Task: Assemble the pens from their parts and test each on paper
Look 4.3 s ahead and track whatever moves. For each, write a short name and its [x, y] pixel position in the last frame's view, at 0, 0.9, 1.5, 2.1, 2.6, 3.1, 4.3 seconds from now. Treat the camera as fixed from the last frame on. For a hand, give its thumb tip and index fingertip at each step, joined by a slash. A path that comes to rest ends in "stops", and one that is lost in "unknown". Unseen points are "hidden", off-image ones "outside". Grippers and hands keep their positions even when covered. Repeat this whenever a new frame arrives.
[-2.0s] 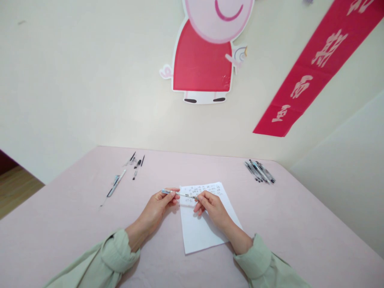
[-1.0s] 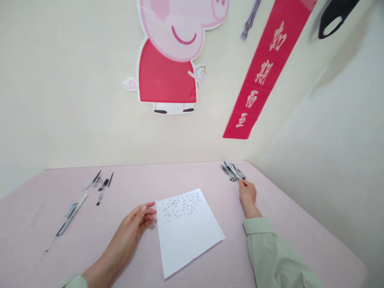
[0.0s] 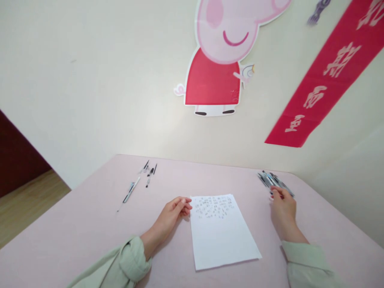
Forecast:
white pen barrel with grey end: [133, 189] [133, 189] [133, 186] [174, 201] [201, 223] stops
thin black ink refill: [128, 194] [128, 194] [128, 194] [128, 194] [128, 194] [126, 198] [193, 200]
left hand: [187, 199]/[191, 202] [185, 214]/[187, 215] [133, 195]/[132, 192] [166, 210]/[169, 208] [166, 208]/[168, 209] [129, 199]/[125, 197] [190, 207]/[189, 212]
right hand: [273, 190]/[269, 188] [201, 220]/[196, 223] [201, 220]/[196, 223] [200, 218]/[195, 216] [202, 212]/[200, 221] [202, 213]/[200, 222] [201, 214]/[199, 214]

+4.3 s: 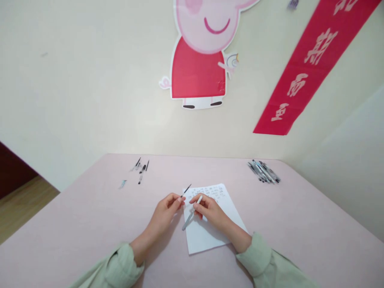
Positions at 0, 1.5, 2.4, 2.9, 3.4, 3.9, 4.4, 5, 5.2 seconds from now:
white pen barrel with grey end: [193, 213] [198, 197] [198, 198] [193, 199] [193, 203] [195, 209] [196, 211] [200, 214] [201, 212]
thin black ink refill: [184, 192] [218, 183] [217, 183] [198, 195] [201, 190] [200, 190] [199, 190] [195, 192] [195, 191]
small pen tip cone: hidden hidden hidden hidden hidden hidden hidden [169, 191] [182, 190]
left hand: [182, 198]/[182, 204] [189, 206]/[189, 204] [189, 207]/[189, 204] [191, 205]/[188, 204] [190, 207]/[190, 208] [125, 183]/[121, 182] [122, 184]/[124, 182] [170, 191]/[170, 191] [183, 191]/[183, 189]
right hand: [192, 204]/[191, 204] [219, 181]/[216, 184] [218, 182]/[215, 185] [195, 204]/[192, 206] [198, 198]/[196, 203] [197, 198]/[197, 205] [196, 199]/[197, 206] [195, 201]/[194, 206] [195, 201]/[194, 206]

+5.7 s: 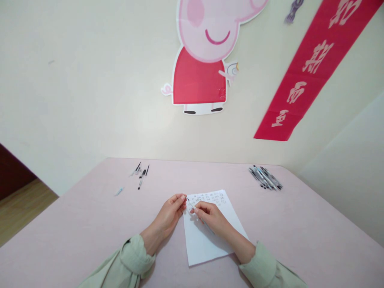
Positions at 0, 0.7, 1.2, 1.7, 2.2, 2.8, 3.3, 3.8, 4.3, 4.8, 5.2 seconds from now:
white pen barrel with grey end: [200, 216] [197, 209] stops
left hand: [187, 197]/[186, 198] [189, 201]/[189, 201] [188, 200]/[188, 200] [188, 200]/[187, 202] [188, 200]/[189, 200] [188, 200]/[187, 203] [188, 199]/[187, 202] [188, 199]/[187, 202] [187, 199]/[188, 202] [187, 200]/[186, 203] [189, 202]/[190, 205]

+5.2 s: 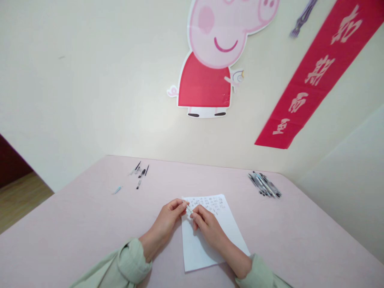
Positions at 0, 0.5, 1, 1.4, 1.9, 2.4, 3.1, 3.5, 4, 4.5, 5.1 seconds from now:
white pen barrel with grey end: [193, 213] [201, 205] [210, 212] [208, 206] [207, 200] [199, 202] [197, 202] [197, 202] [198, 202] [198, 203] [202, 200]
small pen tip cone: [187, 205] [198, 194] [202, 204] [192, 208] [191, 199] hidden hidden hidden hidden hidden hidden
translucent blue-grey pen cap: [117, 190] [117, 190] [115, 192] [176, 206] [183, 221] stops
left hand: [188, 205]/[188, 208] [163, 195]/[165, 194] [115, 189]/[114, 190] [175, 208]/[176, 207] [182, 224]/[187, 224] stops
right hand: [193, 214]/[194, 222] [201, 205]/[199, 198] [200, 204]/[199, 204] [202, 201]/[194, 207] [194, 200]/[194, 200] [188, 203]/[188, 205] [188, 204]/[188, 206] [189, 203]/[188, 206] [188, 204]/[188, 206] [189, 204]/[189, 207] [191, 200]/[191, 203]

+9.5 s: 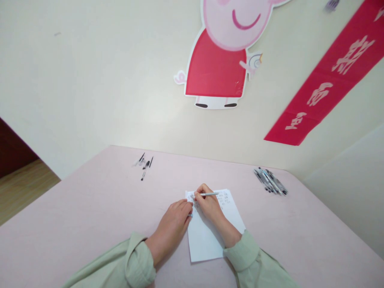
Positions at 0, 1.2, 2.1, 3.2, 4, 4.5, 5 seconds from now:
translucent blue-grey pen cap: [190, 215] [190, 215] [190, 215] [190, 215] [189, 215] [180, 197] [175, 190]
left hand: [188, 217]/[193, 217] [188, 217]/[192, 217] [188, 217]/[193, 216] [189, 216]/[193, 217] [188, 216]/[193, 215] [182, 198]/[185, 194] [178, 191]/[177, 191]

